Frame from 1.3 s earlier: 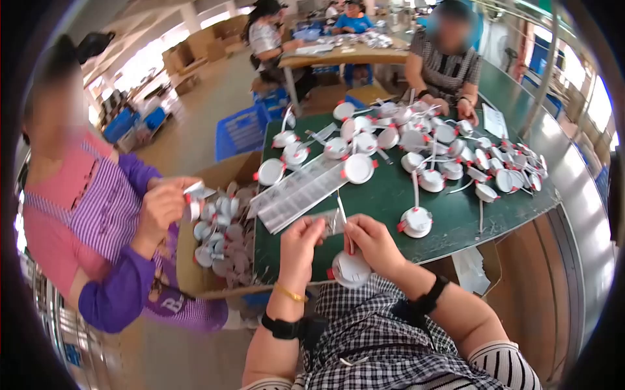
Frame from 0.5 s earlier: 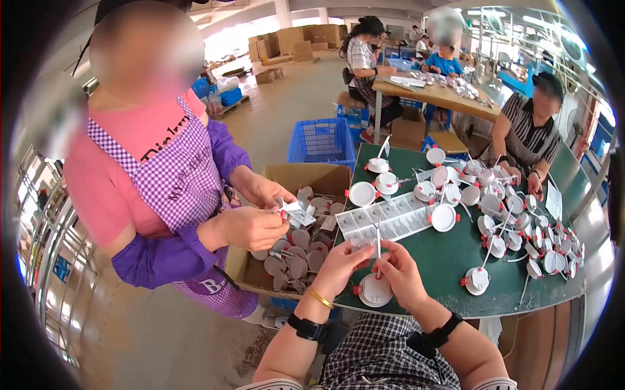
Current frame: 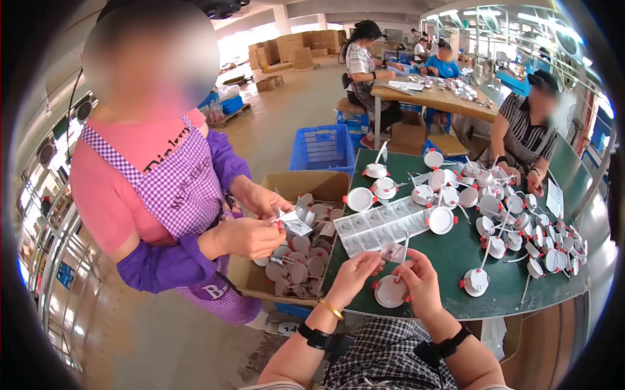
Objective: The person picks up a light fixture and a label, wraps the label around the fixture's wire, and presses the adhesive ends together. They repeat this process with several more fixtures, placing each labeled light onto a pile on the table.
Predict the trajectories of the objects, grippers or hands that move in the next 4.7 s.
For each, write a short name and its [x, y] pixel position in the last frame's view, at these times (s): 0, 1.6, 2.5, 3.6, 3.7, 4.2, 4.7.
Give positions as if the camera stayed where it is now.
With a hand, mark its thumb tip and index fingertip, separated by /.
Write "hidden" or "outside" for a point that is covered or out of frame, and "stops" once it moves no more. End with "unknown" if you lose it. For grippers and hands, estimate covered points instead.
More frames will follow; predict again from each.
white round downlight with red clips and labeled wire: [391, 292] [424, 307] [425, 308] [419, 300] [419, 295] [394, 280] [402, 271]
left hand: [377, 259]/[382, 257] [388, 265]/[389, 265] [387, 265]/[389, 265] [389, 258]/[392, 260] [390, 245]/[396, 250] [381, 230]/[385, 235] [351, 221]/[356, 221]
right hand: [401, 269]/[403, 253] [433, 285]/[434, 278] [434, 285]/[433, 279] [430, 275]/[429, 270] [428, 263]/[426, 259] [403, 246]/[401, 246] [415, 240]/[414, 239]

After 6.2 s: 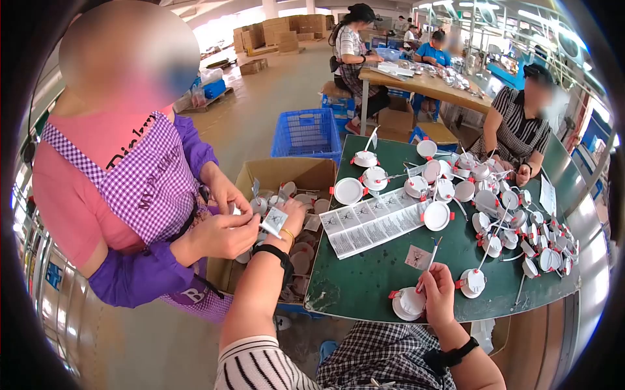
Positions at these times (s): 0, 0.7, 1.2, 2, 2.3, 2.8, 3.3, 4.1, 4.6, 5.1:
white round downlight with red clips and labeled wire: [408, 303] [408, 287] [412, 285] [403, 276] [400, 273] [405, 272] [387, 256] [403, 273] [407, 274] [408, 265]
white round downlight with red clips and labeled wire: hidden [320, 240] [383, 288] [378, 281] [375, 280] [363, 284] [359, 281] [362, 278] stops
left hand: [300, 212]/[304, 210] [319, 227]/[312, 224] [378, 267]/[375, 261] [357, 230]/[359, 229] [353, 231]/[359, 231] [359, 273]/[361, 264] [353, 271]/[357, 261] [356, 269]/[359, 260] [349, 270]/[339, 248] [442, 294]/[448, 282]
right hand: [427, 273]/[426, 270] [424, 263]/[428, 254] [392, 260]/[391, 251] [384, 242]/[377, 247] [387, 244]/[380, 248] [429, 251]/[426, 251] [385, 228]/[380, 237] [410, 248]/[403, 254] [416, 251]/[413, 255] [424, 252]/[420, 251]

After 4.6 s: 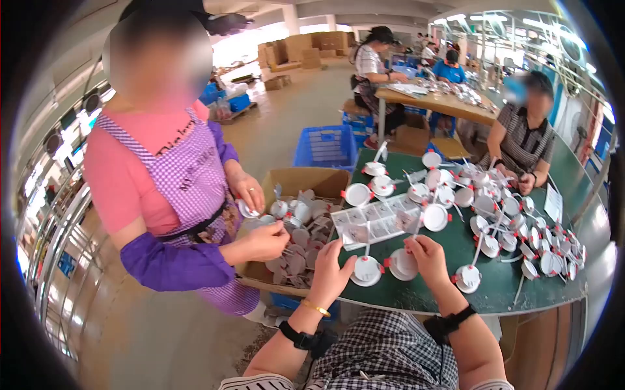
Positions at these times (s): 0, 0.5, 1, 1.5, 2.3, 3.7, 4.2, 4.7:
white round downlight with red clips and labeled wire: [403, 264] [405, 256] [414, 264] [329, 247] [306, 253] [399, 222] stops
white round downlight with red clips and labeled wire: [382, 185] [382, 185] [382, 185] [382, 185] [382, 185] [385, 183] [418, 191] [439, 272]
left hand: [350, 255]/[343, 235] [427, 273]/[434, 264] [406, 269]/[405, 253] [320, 246]/[320, 234] [296, 251]/[297, 247] [390, 185]/[386, 179] [418, 163]/[416, 162] [432, 213]/[432, 212]
right hand: [411, 242]/[409, 247] [417, 244]/[415, 244] [426, 249]/[424, 246] [548, 285]/[533, 247] unknown

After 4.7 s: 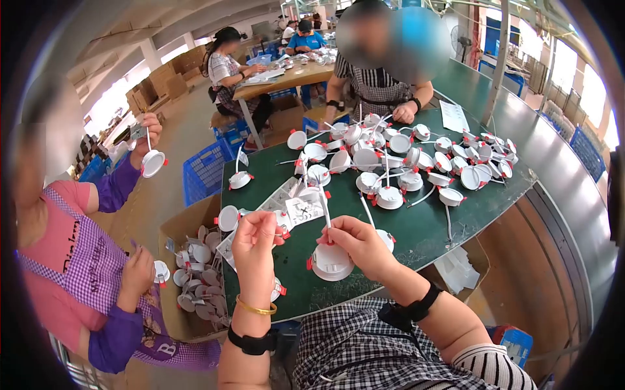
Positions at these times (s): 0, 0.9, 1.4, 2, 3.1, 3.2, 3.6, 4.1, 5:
white round downlight with red clips and labeled wire: [331, 260] [307, 253] [299, 250] stops
white round downlight with red clips and labeled wire: [228, 218] [228, 218] [228, 218] [214, 210] [274, 262] [241, 235] [246, 219] [249, 212] [249, 212]
white round downlight with red clips and labeled wire: [239, 180] [239, 180] [239, 180] [239, 180] [239, 180] [239, 180] [239, 180] [240, 176] [309, 257]
left hand: [271, 218]/[275, 216] [212, 265]/[221, 265] [199, 263]/[202, 259] [216, 214]/[212, 208] [256, 260]/[265, 248] [231, 237]/[238, 227] [235, 209]/[232, 211] [247, 185]/[236, 173] [323, 270]/[290, 234]
right hand: [330, 232]/[325, 233] [306, 231]/[303, 232] [310, 246]/[306, 234] [307, 251]/[304, 241] [298, 248]/[294, 251] [315, 248]/[309, 248] [333, 268]/[332, 263] [330, 270]/[327, 267] [309, 253]/[303, 236]

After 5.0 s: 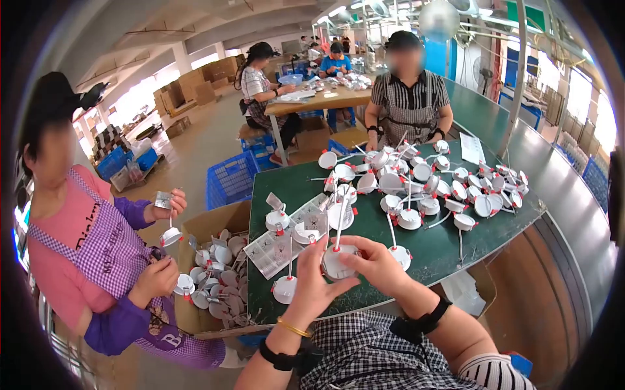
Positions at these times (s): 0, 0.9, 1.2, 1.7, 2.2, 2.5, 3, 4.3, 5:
white round downlight with red clips and labeled wire: [340, 261] [298, 239] [277, 226] [313, 225] [256, 208] [254, 187] [282, 182] stops
left hand: [351, 273]/[325, 239] [264, 216]/[267, 217] [242, 199]/[246, 200] [281, 190]/[281, 192] [226, 185]/[228, 186] [236, 173]/[236, 174] [251, 181]/[256, 181] [253, 249]/[254, 244] [257, 261]/[259, 257]
right hand: [342, 257]/[336, 243] [347, 273]/[344, 255] [358, 280]/[353, 269] [357, 250]/[354, 237] [360, 284]/[355, 274] [360, 285]/[355, 278] stops

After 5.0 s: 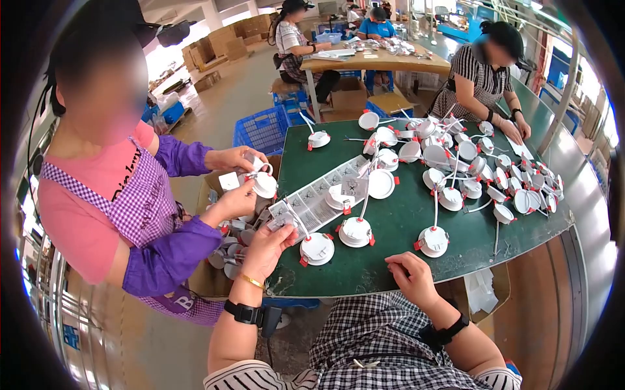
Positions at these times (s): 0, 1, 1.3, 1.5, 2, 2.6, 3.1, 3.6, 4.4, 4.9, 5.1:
white round downlight with red clips and labeled wire: [265, 185] [265, 185] [265, 185] [265, 185] [265, 185] [332, 175] [378, 194] [388, 272] [382, 251] [372, 252] [372, 249]
left hand: [288, 227]/[291, 222] [226, 213]/[230, 205] [224, 211]/[229, 204] [223, 211]/[224, 204] [273, 179]/[270, 171] [310, 177]/[315, 169] [363, 183]/[360, 176] [390, 215]/[388, 212] [380, 254]/[385, 248] [362, 250]/[374, 243] [363, 248]/[375, 242]
right hand: [393, 267]/[390, 261] [394, 265]/[391, 260] [394, 265]/[391, 260] [394, 265]/[391, 260] [394, 267]/[391, 261] [392, 266]/[389, 259] [394, 217]/[402, 187] [390, 241]/[378, 244] [391, 220]/[385, 214] [399, 198]/[394, 202] [404, 199]/[400, 195]

